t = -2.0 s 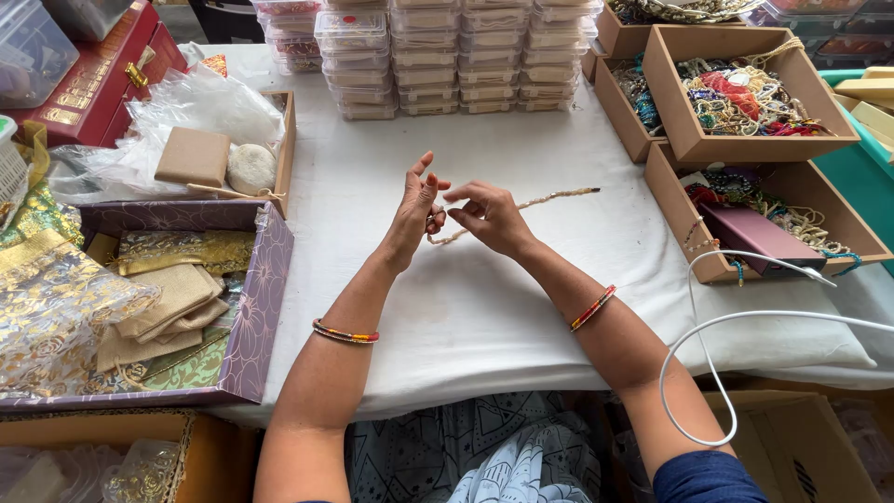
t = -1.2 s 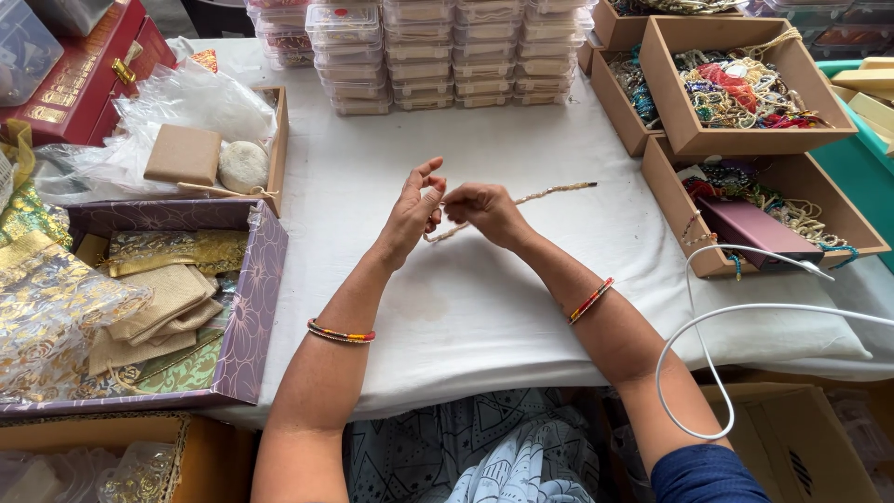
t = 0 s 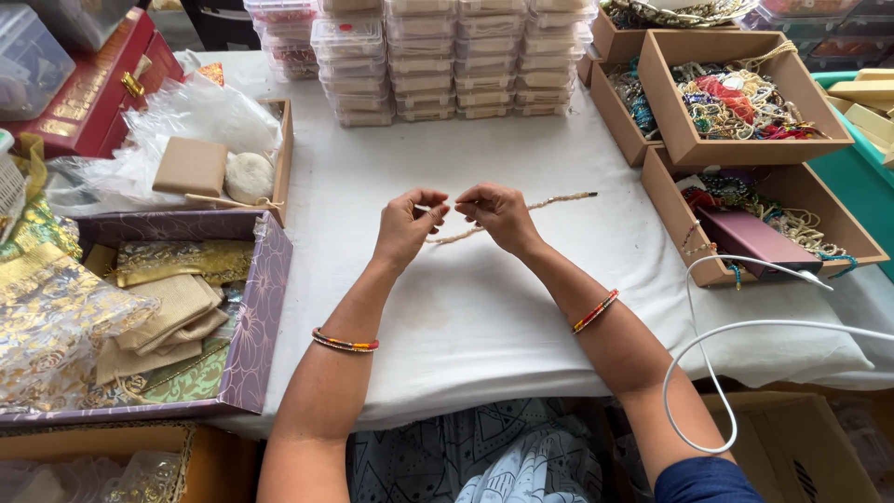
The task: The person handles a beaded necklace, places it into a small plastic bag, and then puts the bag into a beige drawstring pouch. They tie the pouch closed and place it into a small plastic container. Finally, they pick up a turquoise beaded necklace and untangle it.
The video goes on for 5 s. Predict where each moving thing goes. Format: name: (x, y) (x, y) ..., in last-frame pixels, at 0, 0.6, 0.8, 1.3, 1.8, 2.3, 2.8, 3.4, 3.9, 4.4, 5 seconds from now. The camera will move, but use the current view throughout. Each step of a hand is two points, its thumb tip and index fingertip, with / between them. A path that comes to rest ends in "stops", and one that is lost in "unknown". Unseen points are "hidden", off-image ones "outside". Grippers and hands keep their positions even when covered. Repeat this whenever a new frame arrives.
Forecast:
cream and gold beaded necklace: (461, 235) (448, 243) (453, 234) (456, 234) (455, 238) (456, 234) (454, 235) (456, 238) (457, 236) (454, 238) (460, 191)
left hand: (446, 204)/(446, 201) (445, 214)/(447, 214) (442, 219)/(446, 222) (450, 205)/(454, 209) (446, 198)/(445, 194) (448, 197)/(444, 199) (449, 201)/(453, 205) (455, 211)/(457, 213) (448, 207)/(453, 206) (445, 202)/(447, 192) (444, 197)/(454, 202)
right hand: (458, 206)/(459, 205) (453, 223)/(456, 222) (459, 215)/(454, 214) (454, 203)/(454, 200) (453, 203)/(450, 197) (455, 201)/(457, 190) (461, 203)/(457, 200) (468, 202)/(475, 203) (460, 209)/(453, 189) (457, 196)/(452, 173) (473, 183)/(468, 187)

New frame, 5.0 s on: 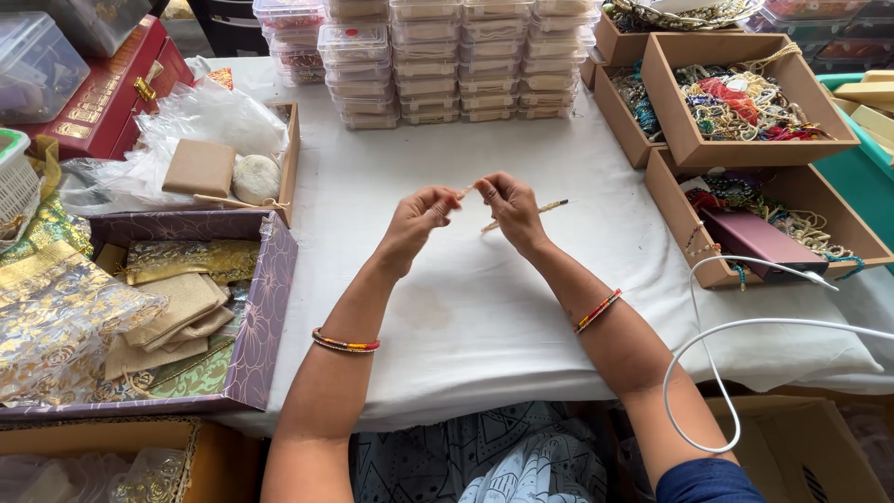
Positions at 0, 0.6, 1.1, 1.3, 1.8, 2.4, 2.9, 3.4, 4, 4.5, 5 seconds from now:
cream and gold beaded necklace: (467, 191) (457, 206) (458, 210) (447, 192) (441, 207) (451, 203) (442, 202) (440, 203) (445, 223) (441, 228) (446, 218)
left hand: (451, 197)/(460, 202) (444, 200)/(457, 210) (447, 210)/(460, 223) (438, 190)/(453, 190) (417, 178)/(447, 209) (453, 210)/(456, 201) (435, 202)/(445, 209) (442, 203)/(441, 207) (440, 226)/(452, 219) (436, 224)/(440, 220) (447, 208)/(449, 197)
right hand: (479, 183)/(475, 188) (468, 191)/(473, 198) (468, 195)/(473, 194) (457, 199)/(466, 202) (459, 203)/(460, 200) (456, 213)/(462, 201) (443, 227)/(438, 218) (448, 214)/(448, 209) (448, 225)/(438, 209) (447, 222)/(443, 215) (445, 225)/(439, 206)

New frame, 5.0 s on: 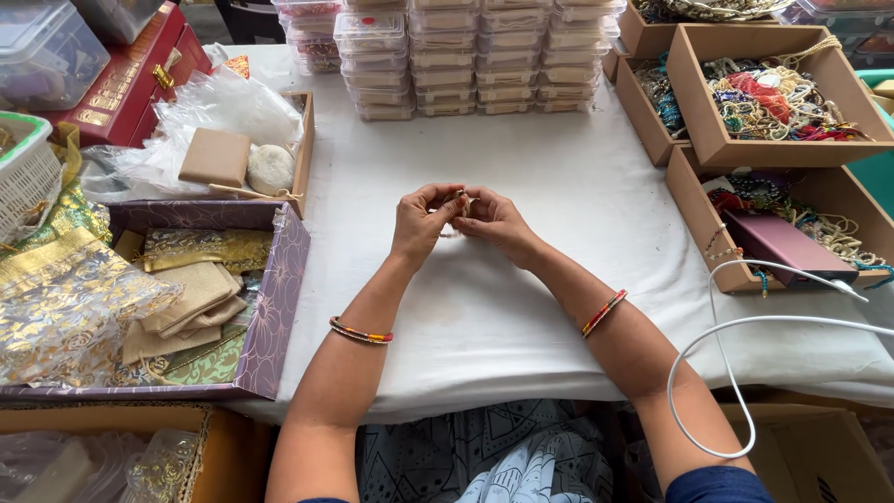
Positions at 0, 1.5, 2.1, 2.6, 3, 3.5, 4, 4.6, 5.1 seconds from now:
cream and gold beaded necklace: (461, 210) (476, 212) (444, 179) (471, 212) (455, 214) (456, 198) (453, 192) (456, 196) (457, 210)
left hand: (462, 199)/(464, 188) (470, 203)/(474, 214) (434, 177)/(445, 172) (460, 200)/(468, 213) (451, 190)/(451, 202) (451, 184)/(449, 200) (455, 185)/(456, 194) (458, 188)/(460, 197) (459, 199)/(464, 212)
right hand: (459, 216)/(454, 197) (479, 191)/(485, 189) (461, 205)/(463, 207) (475, 195)/(478, 193) (458, 218)/(455, 213) (472, 200)/(475, 203) (460, 218)/(466, 208) stops

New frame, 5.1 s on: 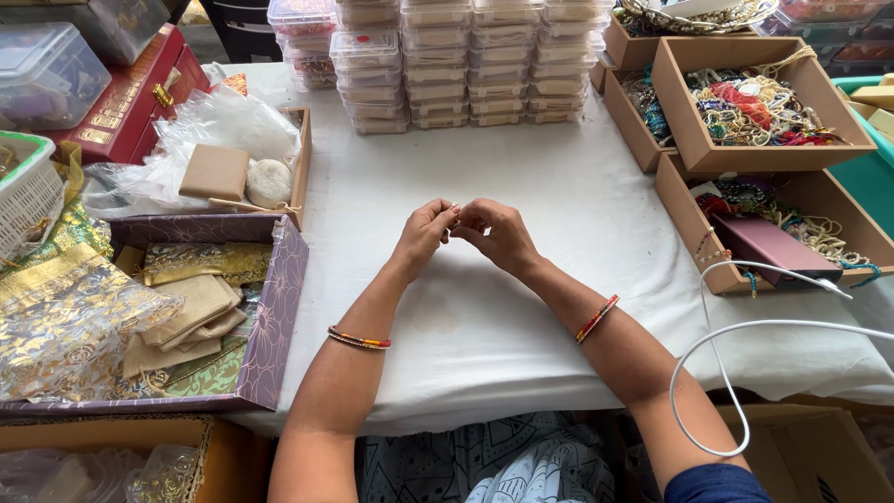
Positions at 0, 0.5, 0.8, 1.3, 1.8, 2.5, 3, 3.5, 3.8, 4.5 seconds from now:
cream and gold beaded necklace: (454, 218) (456, 214) (463, 213) (459, 226) (465, 222) (460, 222) (490, 188) (476, 197) (478, 184) (501, 197)
small clear plastic bag: hidden hidden hidden hidden hidden (289, 86) (443, 215) (448, 226) (455, 201) (437, 199)
left hand: (455, 208)/(460, 220) (456, 211)/(461, 214) (461, 217)/(459, 209) (400, 160)/(395, 164) (147, 176)/(130, 165) (269, 91)/(269, 78) (410, 181)/(392, 181) (447, 201)/(424, 192) (479, 233)/(465, 200) (466, 232)/(464, 227)
right hand: (455, 229)/(459, 220) (455, 225)/(450, 202) (466, 214)/(459, 209) (461, 213)/(455, 210) (466, 209)/(461, 205) (458, 208)/(454, 205) (492, 176)/(492, 166) (473, 192)/(471, 181) (482, 185)/(478, 168) (487, 198)/(485, 187)

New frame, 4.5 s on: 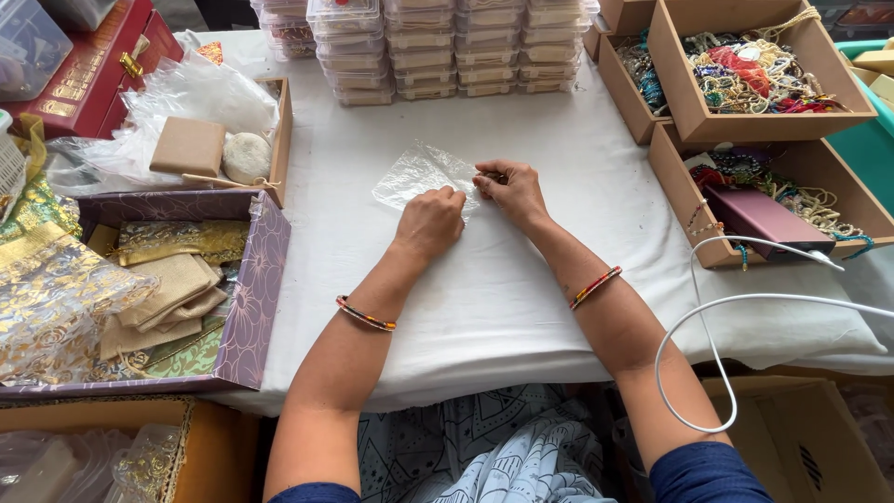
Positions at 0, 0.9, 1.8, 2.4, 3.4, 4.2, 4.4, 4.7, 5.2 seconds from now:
cream and gold beaded necklace: (492, 177) hidden (464, 214) (443, 195) (433, 202) (436, 187) (439, 197) (424, 194) (436, 171)
small clear plastic bag: (426, 180) (418, 168) (477, 172) (449, 136) (471, 178) (471, 167) (469, 169) (468, 185) (476, 148)
left hand: (456, 214)/(454, 209) (438, 197)/(452, 181) (453, 185)/(452, 176) (443, 176)/(439, 173) (425, 182)/(428, 176) (430, 177)/(425, 175) (432, 181)/(427, 178) (414, 182)/(428, 176) (430, 176)/(435, 167)
right hand: (477, 179)/(476, 167) (447, 205)/(454, 197) (497, 156)/(503, 158) (476, 139)/(486, 140) (513, 163)/(513, 160) (504, 170)/(512, 172) (502, 171)/(500, 163) (509, 168)/(503, 164) (514, 156)/(515, 146)

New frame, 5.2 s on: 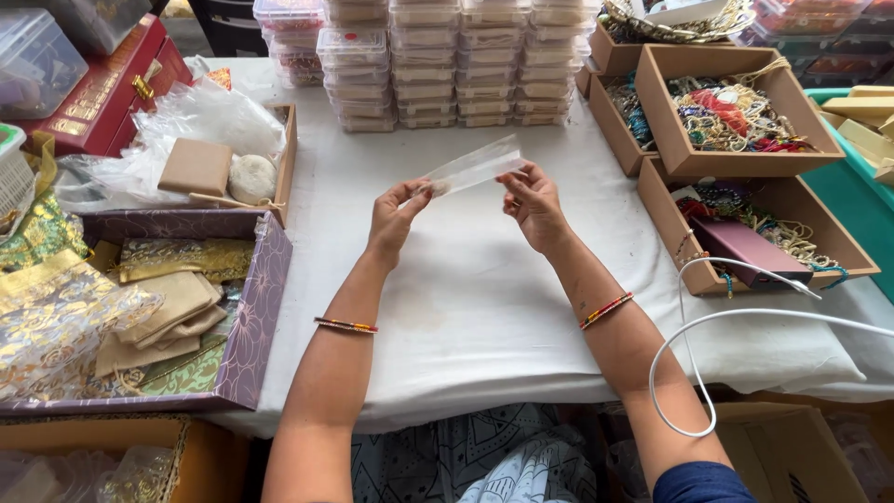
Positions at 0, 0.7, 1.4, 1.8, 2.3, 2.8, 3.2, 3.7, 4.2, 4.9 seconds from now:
cream and gold beaded necklace: (433, 189) (470, 241) (463, 238) (464, 212) (460, 224) (461, 227) (460, 224) (461, 220) (473, 198) (467, 201)
small clear plastic bag: (472, 168) (475, 200) (463, 228) (470, 190) (460, 210) (462, 211) (460, 220) (460, 211) (476, 192) (469, 195)
left hand: (427, 193)/(432, 185) (471, 228)/(468, 226) (454, 215)/(457, 213) (452, 206)/(456, 209) (459, 209)/(455, 208) (457, 212)/(460, 203) (455, 211)/(453, 206) (457, 209)/(449, 197) (459, 215)/(453, 193) (454, 200)/(440, 185)
right hand: (508, 176)/(509, 167) (473, 207)/(469, 201) (472, 217)/(464, 209) (471, 210)/(475, 210) (467, 208)/(459, 206) (469, 211)/(470, 208) (471, 208)/(465, 206) (468, 210)/(477, 189) (479, 196)/(479, 192) (473, 201)/(479, 198)

